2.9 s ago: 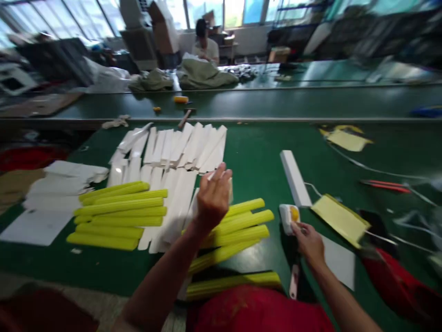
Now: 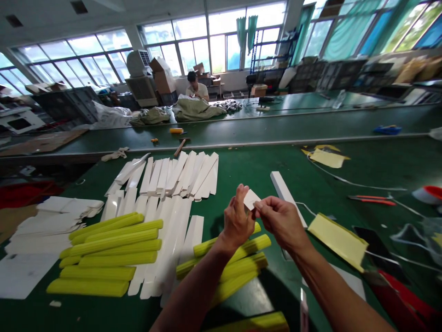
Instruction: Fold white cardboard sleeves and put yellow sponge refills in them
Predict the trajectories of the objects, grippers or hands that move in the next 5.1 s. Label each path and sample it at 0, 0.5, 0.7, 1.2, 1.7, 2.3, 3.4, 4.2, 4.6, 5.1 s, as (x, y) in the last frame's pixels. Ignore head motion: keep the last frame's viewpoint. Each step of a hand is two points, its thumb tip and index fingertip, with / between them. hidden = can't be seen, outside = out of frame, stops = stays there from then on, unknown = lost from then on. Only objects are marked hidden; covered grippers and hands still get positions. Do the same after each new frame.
long white cardboard box: (251, 203) (249, 203) (248, 203) (261, 187) (285, 198) stops
long white cardboard box: (285, 194) (285, 194) (285, 194) (285, 194) (282, 186) (303, 195) (320, 256) (299, 257) (301, 252) (286, 252)
left hand: (254, 207)/(243, 187) (250, 212)/(257, 196) (251, 216)/(255, 197) (253, 189)/(239, 170) (244, 212)/(241, 204) (269, 219)/(258, 207) (347, 243)/(305, 199) (301, 229)/(287, 213) (288, 249)/(279, 238) (302, 259)/(289, 253)
right hand: (253, 201)/(258, 213) (252, 202)/(261, 214) (249, 203)/(258, 216) (257, 189)/(263, 183) (274, 189)/(283, 189) (299, 200)/(297, 195) (307, 256)/(288, 250) (281, 242)/(273, 250) (304, 246)/(313, 248) unknown

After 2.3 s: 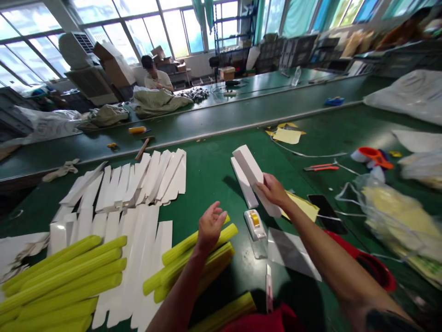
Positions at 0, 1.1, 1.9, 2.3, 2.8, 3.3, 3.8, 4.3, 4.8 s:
long white cardboard box: (256, 181) (245, 258) (232, 259) (221, 263) (227, 253) (215, 292) (226, 276) (223, 268) (220, 261)
left hand: (226, 212)/(218, 201) (267, 237)/(235, 194) (232, 228)/(224, 211) (226, 250)/(215, 241) (250, 248)/(239, 246) (232, 259)/(223, 250) (232, 252)/(222, 243) (230, 247)/(223, 234) (225, 238)/(225, 231)
right hand: (256, 184)/(255, 180) (254, 245)/(241, 241) (234, 235)/(231, 243) (262, 228)/(272, 226) unknown

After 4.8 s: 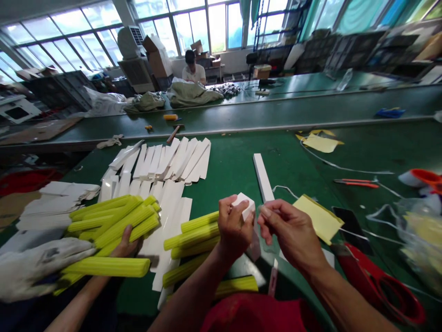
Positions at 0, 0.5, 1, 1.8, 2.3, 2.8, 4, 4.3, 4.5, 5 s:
long white cardboard box: (247, 219) (254, 211) (249, 216) (252, 187) (252, 179) stops
small white and yellow tape dispenser: (271, 216) (271, 216) (271, 216) (271, 216) (269, 208) (308, 187) (314, 193) stops
pale pink utility knife: (273, 278) (273, 278) (273, 278) (273, 278) (273, 278) (273, 278) (388, 241) hidden hidden hidden
yellow sponge refill: (224, 287) (224, 287) (224, 287) (224, 287) (224, 287) (224, 287) (231, 264) (232, 260) (224, 258) (242, 245)
left hand: (248, 211)/(249, 205) (262, 220)/(250, 206) (255, 233)/(257, 208) (235, 199)/(227, 188) (231, 212)/(225, 204) (220, 218)/(216, 210) unknown

